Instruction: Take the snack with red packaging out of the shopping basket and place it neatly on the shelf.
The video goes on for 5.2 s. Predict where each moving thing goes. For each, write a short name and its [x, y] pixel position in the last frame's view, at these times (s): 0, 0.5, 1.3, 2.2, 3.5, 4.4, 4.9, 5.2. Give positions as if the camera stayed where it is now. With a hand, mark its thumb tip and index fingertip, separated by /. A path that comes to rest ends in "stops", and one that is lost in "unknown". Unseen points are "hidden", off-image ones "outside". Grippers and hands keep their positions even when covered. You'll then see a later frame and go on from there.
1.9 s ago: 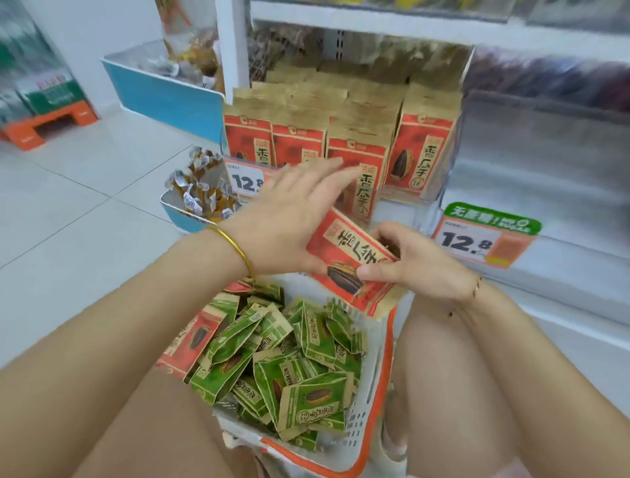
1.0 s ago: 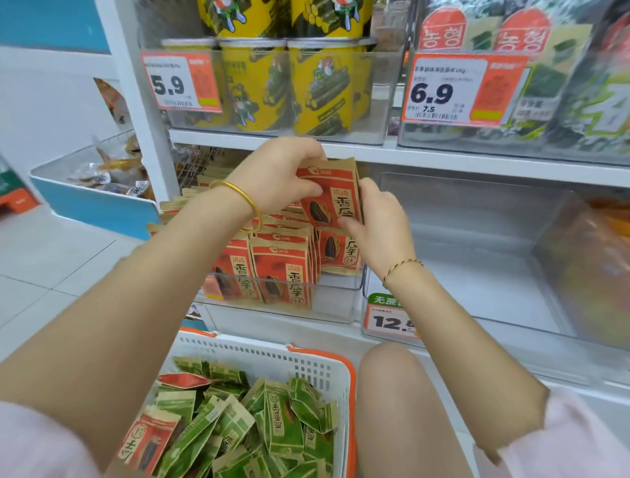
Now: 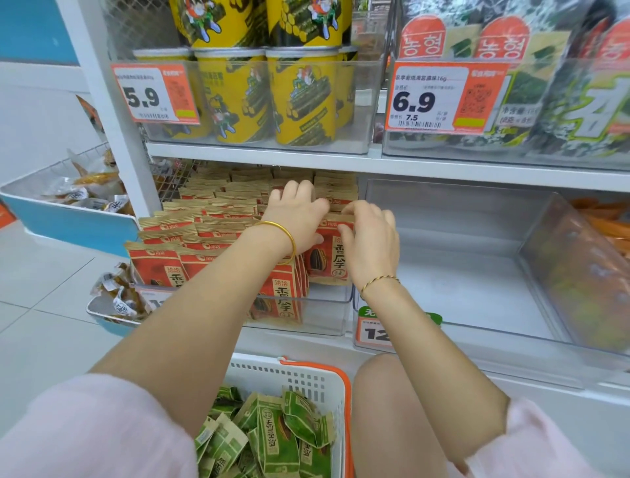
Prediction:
red sunflower seed packet: [328, 247] [328, 258] [329, 264] [329, 264] [329, 264] hidden hidden hidden
red sunflower seed packet: hidden hidden hidden [133, 477] [315, 220] [325, 252] [325, 275] [324, 281]
left hand: [326, 232]/[322, 204] [320, 219]/[316, 216] [178, 405]/[186, 391] outside/[114, 469] [294, 202]/[295, 183] [323, 226]/[331, 206] [327, 243]/[324, 228] [319, 238]/[317, 234]
right hand: [344, 218]/[346, 205] [342, 223]/[344, 212] [227, 422]/[226, 401] [217, 435]/[215, 413] [346, 249]/[349, 227] [337, 237]/[349, 223] [345, 244]/[353, 241] [347, 238]/[346, 231]

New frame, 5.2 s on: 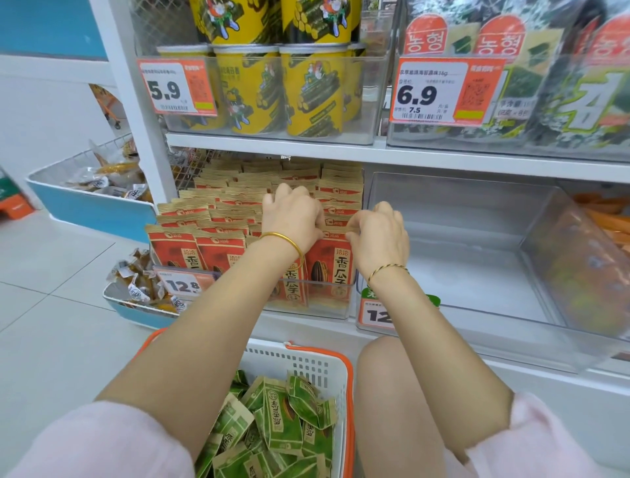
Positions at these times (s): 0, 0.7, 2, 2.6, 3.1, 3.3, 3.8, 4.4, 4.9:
red sunflower seed packet: [330, 264] [327, 289] [327, 289] [327, 289] [327, 289] [327, 289] [327, 289] [327, 289] hidden
red sunflower seed packet: hidden hidden [272, 364] [327, 245] [335, 209] [331, 216] [326, 224] [331, 242] [329, 265]
left hand: [326, 225]/[324, 221] [184, 378]/[186, 371] [259, 353]/[272, 331] [328, 275]/[327, 234] [321, 231]/[323, 198] [316, 231]/[318, 202] [304, 225]/[305, 204] [309, 205]/[314, 188] [319, 220]/[316, 222]
right hand: [352, 225]/[351, 219] [234, 369]/[231, 358] [278, 356]/[276, 336] [360, 224]/[358, 222] [349, 204]/[363, 187] [345, 211]/[357, 193] [339, 219]/[348, 197] [349, 216]/[358, 198] [340, 237]/[351, 223]

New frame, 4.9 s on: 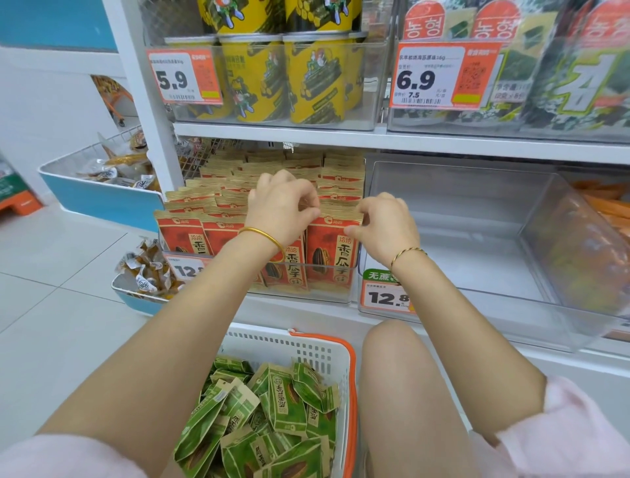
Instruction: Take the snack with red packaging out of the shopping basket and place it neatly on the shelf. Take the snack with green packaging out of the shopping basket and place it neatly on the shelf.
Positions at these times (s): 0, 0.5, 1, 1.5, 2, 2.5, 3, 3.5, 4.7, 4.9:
white shopping basket with orange handles: [258, 409] [258, 409] [234, 431] [329, 454] [366, 445] stops
green sunflower seed packet: hidden hidden hidden hidden [413, 414] [403, 385] [401, 339] [448, 250] [392, 194] [392, 194]
left hand: [322, 204]/[319, 206] [292, 248]/[295, 243] [290, 370]/[296, 364] [338, 382]/[341, 375] [373, 372]/[374, 369] [422, 422]/[401, 360] [390, 327]/[403, 319] [443, 231]/[431, 205] [410, 268]/[400, 271] [410, 264]/[408, 261]
right hand: [342, 221]/[353, 208] [344, 269]/[352, 255] [329, 416]/[323, 393] [430, 436]/[425, 412] [410, 447]/[423, 449] [391, 364]/[389, 389] [448, 363]/[440, 401] [467, 256]/[479, 212] [397, 199]/[408, 195] [404, 206]/[415, 199]

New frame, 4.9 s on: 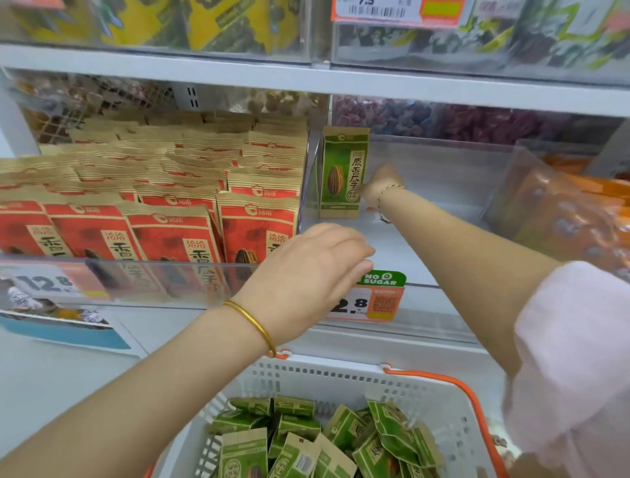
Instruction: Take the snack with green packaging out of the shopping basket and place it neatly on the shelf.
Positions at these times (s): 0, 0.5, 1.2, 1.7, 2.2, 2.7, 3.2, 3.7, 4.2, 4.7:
green sunflower seed packet: [294, 459] [294, 459] outside [289, 474] [330, 421] [409, 385] [379, 185] [349, 175] stops
left hand: [367, 258]/[364, 253] [322, 353]/[322, 363] outside/[283, 461] [301, 476]/[313, 461] [327, 431]/[332, 401] [427, 302]/[392, 258] [362, 283]/[348, 254] [352, 278]/[350, 249] stops
right hand: [358, 186]/[370, 179] [407, 314]/[400, 304] [341, 428]/[332, 420] [327, 447]/[320, 402] [374, 418]/[370, 395] [426, 395]/[405, 383] [380, 191]/[375, 192] [363, 184]/[373, 168] [354, 187]/[365, 176] [351, 190]/[375, 180]

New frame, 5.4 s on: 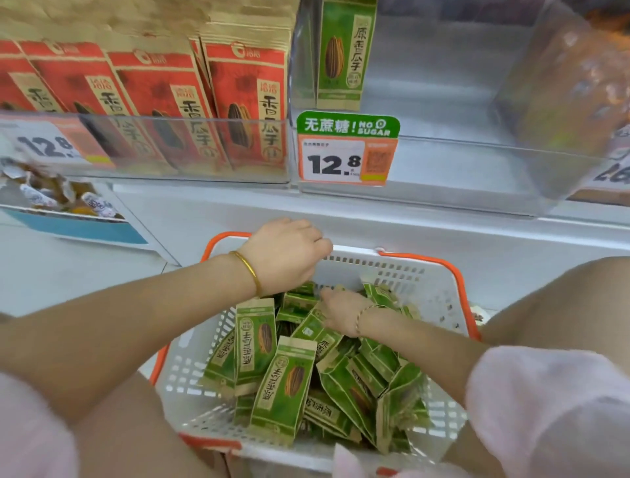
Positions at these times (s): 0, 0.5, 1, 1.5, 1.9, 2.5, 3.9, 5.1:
green sunflower seed packet: [317, 330] [321, 289] [356, 255] [427, 40] [344, 64] [349, 55] [345, 46] [345, 46]
green sunflower seed packet: hidden hidden hidden [382, 302] [382, 302] [382, 302] [382, 302] [324, 294]
left hand: [307, 261]/[305, 262] [325, 332]/[315, 266] [343, 226]/[362, 193] [329, 107]/[334, 98] [323, 134]/[325, 102] [321, 131]/[326, 99] [332, 271]/[340, 260] [359, 275]/[331, 226]
right hand: [322, 319]/[326, 305] [327, 270]/[330, 282] [381, 220]/[372, 223] [449, 14]/[434, 27] [353, 58]/[364, 42] [352, 48]/[378, 37] [375, 284]/[380, 282] [363, 251]/[376, 252]

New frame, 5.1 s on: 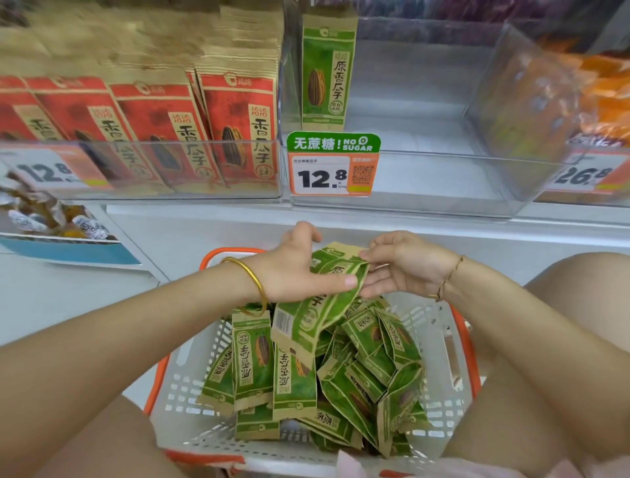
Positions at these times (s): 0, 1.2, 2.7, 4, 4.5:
green sunflower seed packet: [320, 301] [346, 226] [324, 97] [327, 123] [327, 123]
left hand: [352, 280]/[322, 235] [320, 222]/[331, 219] [310, 129]/[295, 132] [332, 217]/[338, 212] [329, 288]/[328, 289]
right hand: [355, 257]/[366, 258] [396, 185]/[393, 185] [330, 99]/[342, 105] [409, 147]/[420, 132] [376, 327]/[344, 310]

